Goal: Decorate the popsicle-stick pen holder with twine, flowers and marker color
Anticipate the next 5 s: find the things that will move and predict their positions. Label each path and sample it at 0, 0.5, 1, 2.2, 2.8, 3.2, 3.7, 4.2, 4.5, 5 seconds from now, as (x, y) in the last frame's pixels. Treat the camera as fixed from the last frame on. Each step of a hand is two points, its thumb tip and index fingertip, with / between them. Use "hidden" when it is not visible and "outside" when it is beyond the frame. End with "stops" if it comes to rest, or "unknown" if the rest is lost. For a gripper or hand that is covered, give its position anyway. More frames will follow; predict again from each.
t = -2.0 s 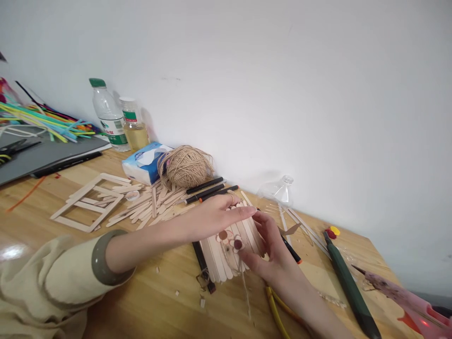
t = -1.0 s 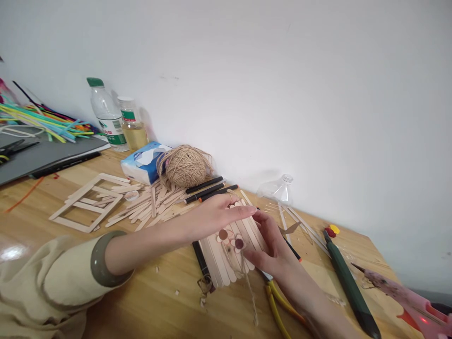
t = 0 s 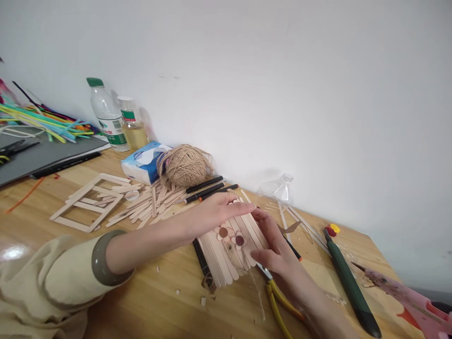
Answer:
popsicle-stick panel with flowers: (230, 243) (229, 231) (227, 211) (224, 199) (225, 233) (229, 230) (228, 226) (228, 225) stops
short piece of twine: (256, 284) (253, 266) (248, 236) (248, 224) (239, 263) (240, 259) (239, 255) (242, 249) (245, 237) (241, 238)
left hand: (260, 204)/(252, 217) (259, 198)/(248, 209) (244, 187)/(237, 188) (233, 167)/(230, 178) (245, 204)/(241, 212) (218, 209)/(227, 210) (223, 246)/(236, 243) (233, 248)/(241, 251) (233, 244)/(241, 248) (234, 242)/(243, 246)
right hand: (252, 249)/(246, 211) (285, 207)/(277, 213) (246, 234)/(249, 240) (251, 246)/(246, 258) (248, 252)/(237, 244) (273, 252)/(274, 258) (252, 271)/(238, 265) unknown

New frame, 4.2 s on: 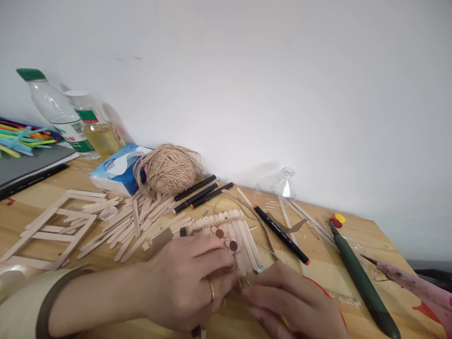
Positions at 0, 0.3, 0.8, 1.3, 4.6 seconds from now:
short piece of twine: (242, 281) (244, 261) (240, 260) (238, 266) (237, 268)
left hand: (230, 283)/(241, 281) (229, 277)/(241, 278) (231, 273)/(243, 274) (231, 276)/(240, 279) (225, 273)/(238, 270)

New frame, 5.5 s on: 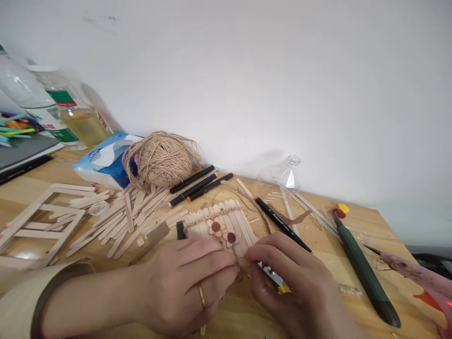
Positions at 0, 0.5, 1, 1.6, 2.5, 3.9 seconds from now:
short piece of twine: (240, 266) (241, 267) (245, 263) (249, 257) (240, 266) (243, 262)
left hand: (221, 279)/(239, 272) (218, 276)/(237, 269) (230, 261)/(242, 258) (237, 256)/(238, 264) (232, 258)/(239, 263) (218, 281)/(237, 272)

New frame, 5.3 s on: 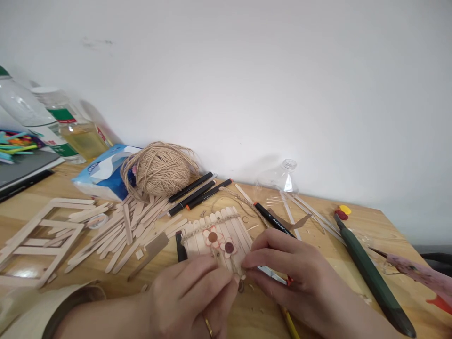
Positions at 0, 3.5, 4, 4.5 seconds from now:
popsicle-stick panel with flowers: (218, 246) (235, 260) (228, 259) (223, 259)
pink hot glue gun: (431, 283) hidden (364, 319) (353, 322)
short piece of twine: (238, 269) (242, 281) (242, 275) (239, 275)
left hand: (225, 285)/(234, 279) (239, 270)/(223, 276) (239, 266)/(238, 269) (242, 266)/(242, 272)

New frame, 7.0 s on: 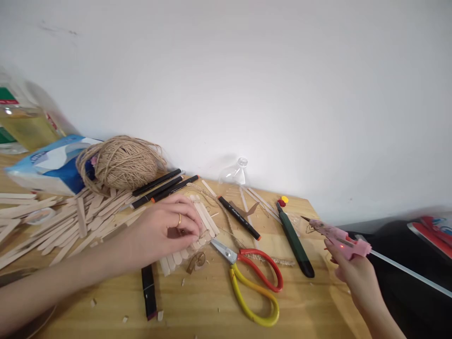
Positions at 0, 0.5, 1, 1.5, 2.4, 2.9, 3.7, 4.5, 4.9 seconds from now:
pink hot glue gun: (343, 242) (335, 240) (326, 237) stops
left hand: (198, 231)/(199, 240) (198, 232)/(199, 240) (199, 233)/(199, 240) (194, 232)/(202, 236) (190, 230)/(199, 237) (192, 229)/(199, 236) (185, 240)/(194, 250) (185, 244)/(198, 250) (184, 247)/(198, 249)

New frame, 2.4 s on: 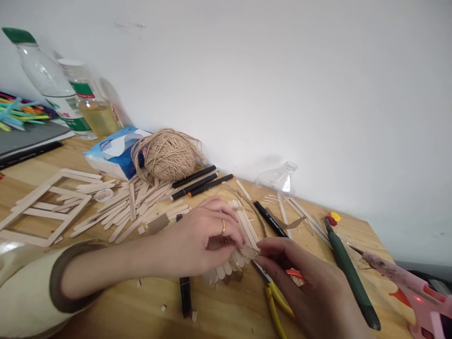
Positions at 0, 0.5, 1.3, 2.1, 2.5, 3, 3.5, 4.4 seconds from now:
left hand: (234, 243)/(244, 253) (236, 242)/(244, 253) (231, 255)/(241, 269) (230, 260)/(245, 270) (229, 262)/(244, 268) (227, 268)/(250, 269) (227, 268)/(249, 268) (225, 269)/(242, 272)
right hand: (261, 254)/(254, 251) (253, 255)/(249, 265) (252, 251)/(245, 260) (256, 245)/(249, 254) (265, 268)/(253, 269) (263, 265)/(249, 264) (265, 270)/(251, 270) (271, 279)/(254, 273)

